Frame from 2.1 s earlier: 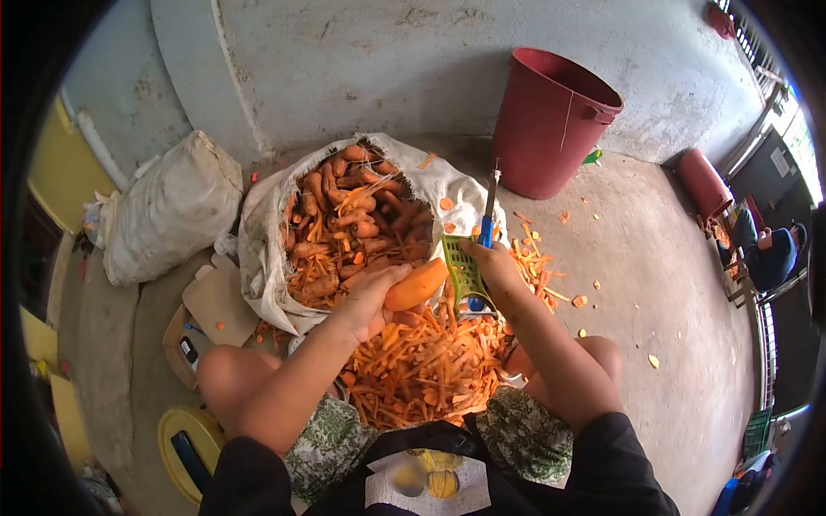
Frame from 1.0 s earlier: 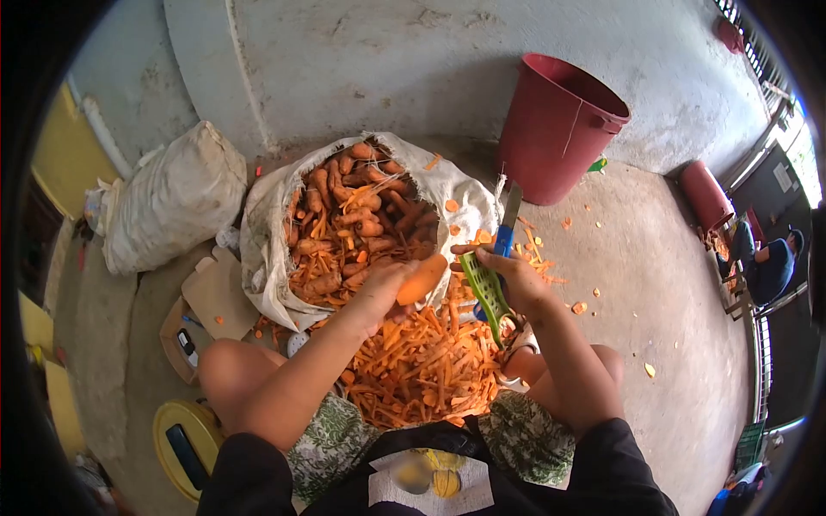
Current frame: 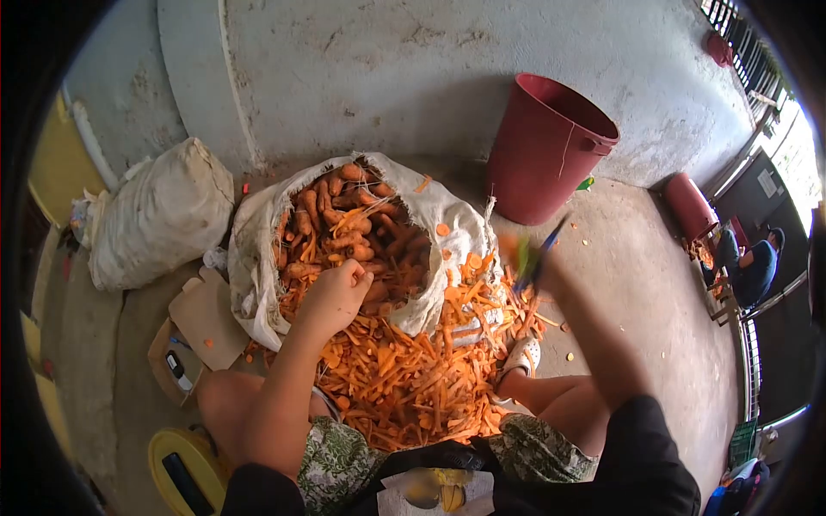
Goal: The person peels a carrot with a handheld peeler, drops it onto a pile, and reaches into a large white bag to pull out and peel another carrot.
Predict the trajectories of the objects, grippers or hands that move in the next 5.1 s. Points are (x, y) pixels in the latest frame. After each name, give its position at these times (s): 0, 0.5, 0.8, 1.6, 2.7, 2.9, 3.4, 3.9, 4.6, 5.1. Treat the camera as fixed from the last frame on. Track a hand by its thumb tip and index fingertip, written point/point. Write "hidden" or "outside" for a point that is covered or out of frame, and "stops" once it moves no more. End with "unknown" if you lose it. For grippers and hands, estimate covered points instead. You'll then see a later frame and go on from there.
green handheld peeler: (524, 262) (534, 251) (534, 290) (534, 279) (493, 342) (470, 373) (455, 368) (459, 364) (461, 367) (467, 305)
blue-handled knife: (547, 244) (563, 205) (552, 251) (538, 264) (490, 304) (440, 333) (431, 331) (432, 327) (442, 331) (504, 271)
thick stubby carrot: hidden hidden hidden hidden (431, 307) (414, 314) (409, 309) (414, 310) (410, 318) (403, 338)
left hand: (369, 276)/(359, 285) (357, 277)/(354, 288) (372, 293)/(370, 298) (431, 278)/(433, 272) (448, 331)/(444, 298) (441, 356)/(414, 304) (437, 348)/(408, 300) (433, 338)/(415, 313) (428, 345)/(405, 312) (398, 307)/(416, 317)
right hand: (530, 236)/(518, 244) (540, 213)/(529, 218) (528, 262)/(524, 267) (533, 270)/(535, 262) (491, 320)/(492, 314) (463, 346)/(465, 337) (449, 346)/(450, 337) (445, 335)/(453, 327) (437, 342)/(440, 339) (473, 282)/(466, 288)

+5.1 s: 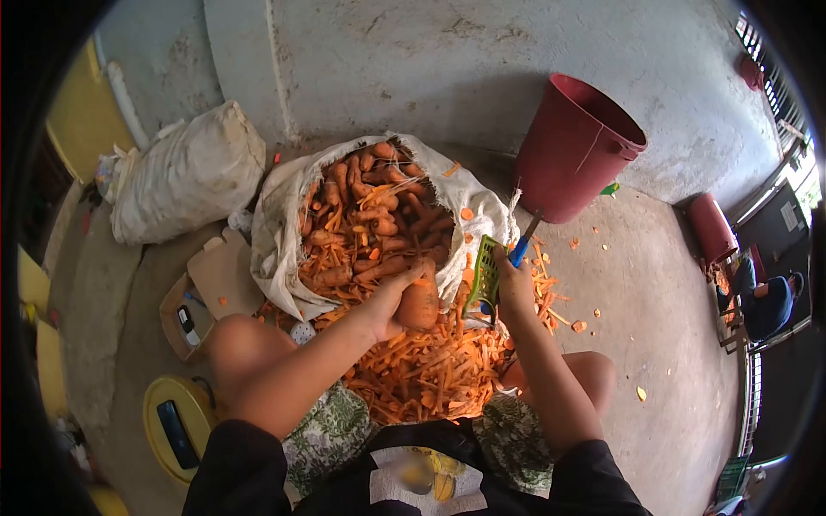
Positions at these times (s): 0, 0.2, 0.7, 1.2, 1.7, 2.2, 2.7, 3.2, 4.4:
green handheld peeler: (484, 275) (461, 279) (512, 251) (457, 289) (476, 271) (514, 251) (519, 251) (510, 252) (491, 256)
blue-handled knife: (523, 245) (508, 251) (541, 233) (490, 270) (522, 248) (556, 237) (555, 240) (546, 235) (524, 243)
thick stubby carrot: (418, 297) (434, 315) (462, 337) (448, 332) (445, 313) (451, 318) (462, 333) (463, 333) (453, 328)
left hand: (417, 264)/(433, 279) (436, 274)/(455, 288) (463, 297)/(480, 321) (447, 290)/(464, 300) (443, 276)/(462, 293) (453, 287)/(469, 305) (466, 301)/(477, 318) (466, 301)/(477, 322) (454, 299)/(469, 319)
right hand: (491, 252)/(484, 258) (479, 250)/(473, 265) (533, 232)/(531, 241) (477, 259)/(480, 272) (499, 244)/(489, 253) (538, 230)/(526, 244) (539, 235)/(529, 245) (533, 236)/(528, 245) (513, 235)/(505, 245)

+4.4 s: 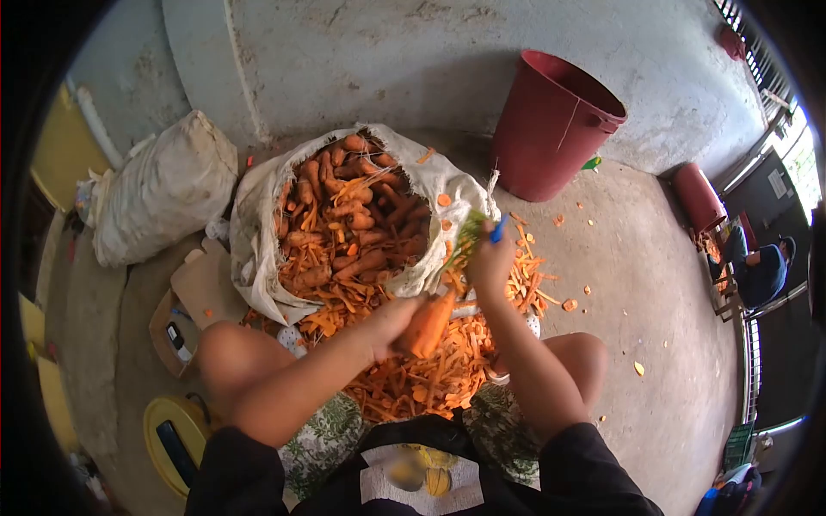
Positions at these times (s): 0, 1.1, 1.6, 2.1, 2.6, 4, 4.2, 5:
green handheld peeler: (465, 245) (432, 280) (432, 283) (459, 260) (497, 236) (487, 238) (446, 264) (488, 239)
blue-handled knife: (498, 228) (466, 256) (468, 264) (508, 236) (536, 223) (527, 223) (492, 237) (520, 223)
thick stubby carrot: (429, 325) (423, 324) (422, 328) (416, 310) (426, 320) (419, 310) stops
left hand: (427, 295)/(445, 315) (418, 284)/(437, 295) (421, 281)/(441, 293) (417, 275)/(438, 287) (419, 291)/(442, 311) (416, 281)/(439, 295) (411, 279)/(433, 290) (429, 293)/(439, 293)
right hand: (485, 221)/(479, 233) (453, 248)/(452, 258) (452, 253)/(452, 263) (483, 230)/(474, 245) (518, 219)/(507, 230) (509, 218)/(500, 232) (468, 234)/(460, 253) (505, 219)/(496, 233)

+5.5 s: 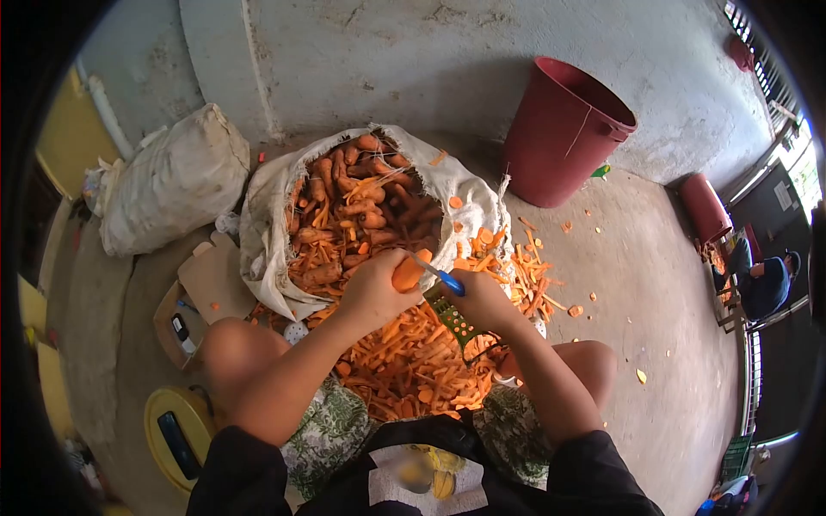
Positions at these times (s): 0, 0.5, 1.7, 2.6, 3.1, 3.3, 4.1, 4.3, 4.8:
green handheld peeler: (453, 319) (451, 337) (456, 321) (431, 325) (566, 172) (651, 104) (660, 364) (661, 358) (664, 345)
blue-handled knife: (440, 275) hidden (440, 283) (451, 273) (583, 159) (688, 100) (740, 293) (730, 284) (730, 294)
thick stubby carrot: (410, 271) (432, 308) (414, 281) (415, 304) (545, 153) (611, 69) hidden hidden hidden
left hand: (417, 289)/(410, 268) (440, 321)/(455, 297) (429, 305)/(421, 268) (413, 318)/(418, 274) (386, 315)/(386, 285) (390, 315)/(387, 287) (392, 314)/(386, 298) (397, 315)/(391, 298) (399, 316)/(392, 303)
right hand: (446, 290)/(453, 291) (421, 300)/(416, 294) (449, 294)/(450, 284) (427, 292)/(419, 297) (566, 154)/(554, 155) (665, 86)/(657, 85) (721, 351)/(700, 372) (714, 326)/(694, 365) (716, 326)/(711, 372)

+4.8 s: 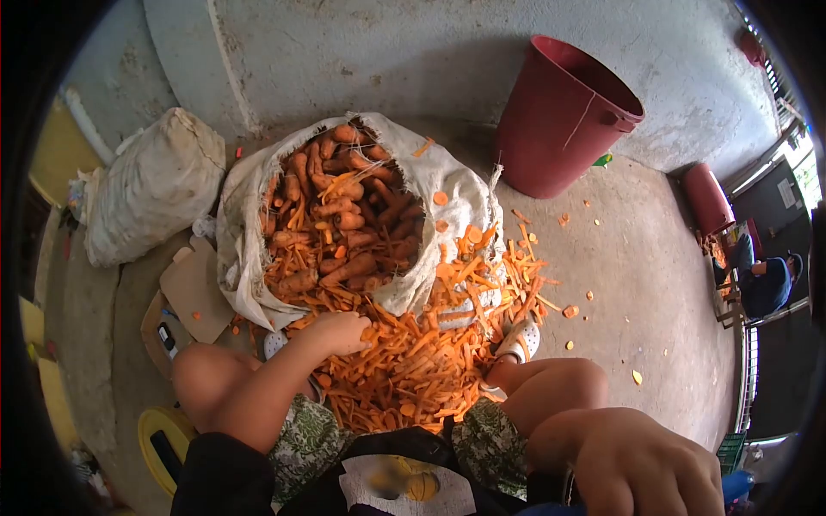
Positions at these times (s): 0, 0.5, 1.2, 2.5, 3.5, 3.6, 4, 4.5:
green handheld peeler: outside (646, 499) (679, 292) (456, 289) (436, 276) (478, 260) (389, 327) (436, 291)
blue-handled knife: (736, 485) (602, 483) (651, 265) (530, 243) (479, 257) (521, 246) (432, 297) (496, 267)
long tapered carrot: hidden hidden hidden (397, 325) (400, 366) (411, 383) (391, 369) (397, 347)
left hand: (368, 344)/(362, 327) (367, 336)/(361, 326) (361, 278)/(343, 276) (391, 298)/(417, 302) (395, 334)/(421, 348) (407, 357)/(431, 370) (382, 324)/(407, 331) (390, 323)/(415, 333)
right hand: outside (733, 492)/(702, 508) (705, 261)/(694, 264) (489, 235)/(478, 257) (460, 251)/(453, 265) (503, 238)/(493, 253) (410, 287)/(412, 298) (467, 258)/(456, 278)

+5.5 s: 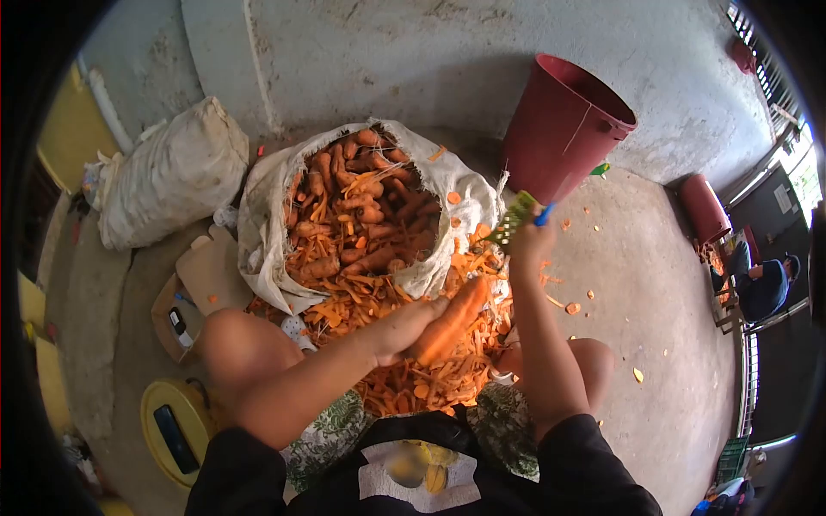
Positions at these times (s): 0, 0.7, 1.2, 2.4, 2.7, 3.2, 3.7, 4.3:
green handheld peeler: (511, 222) (523, 225) (438, 257) (515, 217) (428, 266) (487, 226) (504, 223) (484, 227)
blue-handled knife: (545, 214) (561, 219) (475, 229) (554, 211) (464, 242) (534, 211) (538, 211) (519, 207)
long tapered carrot: (452, 321) (446, 310) (430, 302) (429, 300) (421, 310) (423, 295) (445, 321) (433, 316)
left hand: (447, 294)/(461, 314) (439, 287)/(458, 307) (425, 261)/(443, 271) (422, 273)/(440, 293) (416, 267)/(434, 276) (423, 269)/(439, 284) (438, 290)/(454, 310) (430, 292)/(448, 306)
right hand: (535, 204)/(529, 216) (549, 209)/(538, 214) (459, 224)/(461, 233) (538, 204)/(528, 210) (447, 234)/(449, 248) (508, 208)/(499, 218) (527, 205)/(522, 216) (504, 209)/(499, 218)

